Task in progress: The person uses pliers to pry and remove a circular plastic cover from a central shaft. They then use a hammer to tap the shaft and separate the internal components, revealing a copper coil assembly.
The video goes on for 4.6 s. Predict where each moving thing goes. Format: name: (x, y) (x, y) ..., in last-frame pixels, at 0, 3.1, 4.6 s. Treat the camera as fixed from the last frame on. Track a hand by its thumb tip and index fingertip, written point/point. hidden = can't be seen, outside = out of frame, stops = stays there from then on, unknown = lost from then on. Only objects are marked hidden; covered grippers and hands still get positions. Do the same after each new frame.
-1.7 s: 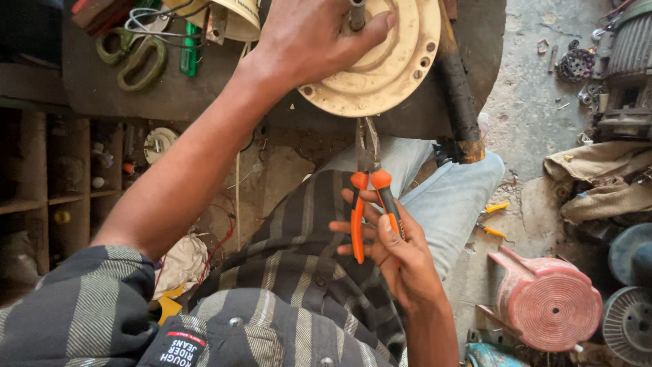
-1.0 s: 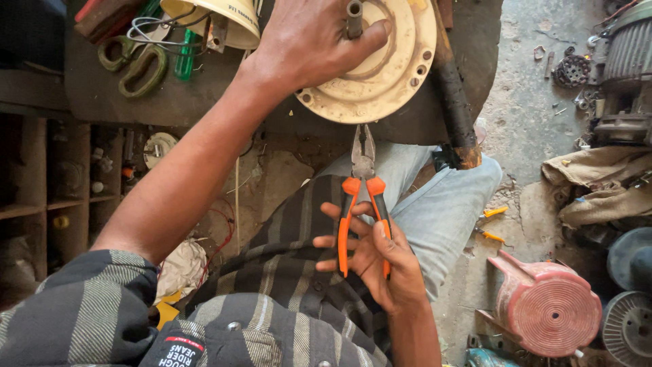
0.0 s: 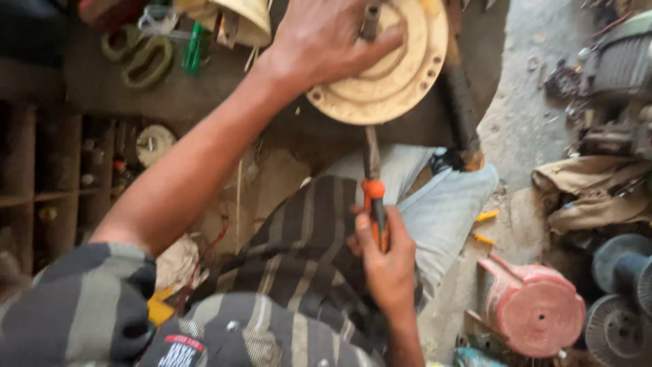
right hand: (360, 218)/(357, 216) (377, 221)/(359, 211) (390, 221)/(365, 219)

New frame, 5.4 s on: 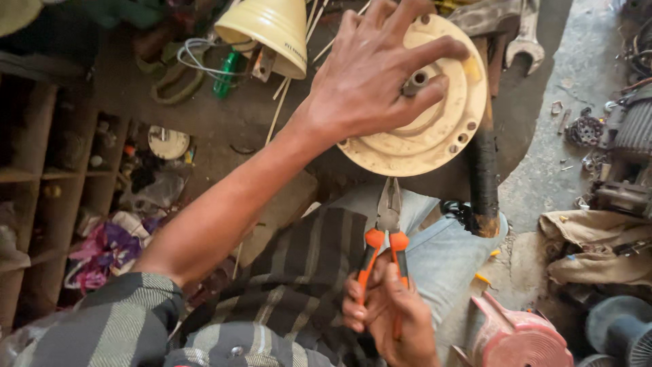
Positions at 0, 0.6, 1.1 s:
orange-handled pliers: (386, 242) (388, 229) (383, 236)

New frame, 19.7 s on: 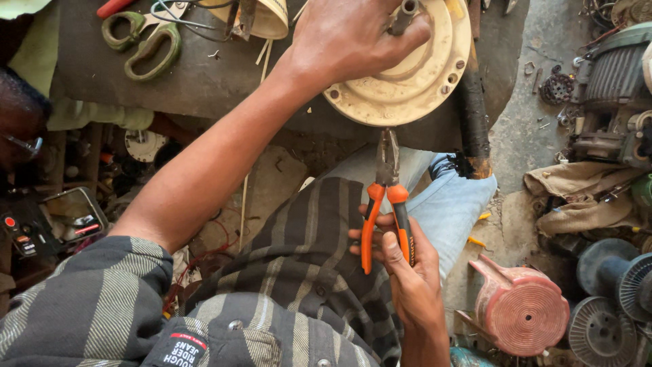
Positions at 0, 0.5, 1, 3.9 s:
orange-handled pliers: (386, 195) (399, 192) (384, 195) (396, 198)
right hand: (388, 234)/(378, 219) (392, 225)/(400, 212) (391, 235)/(378, 216) (391, 232)/(387, 215)

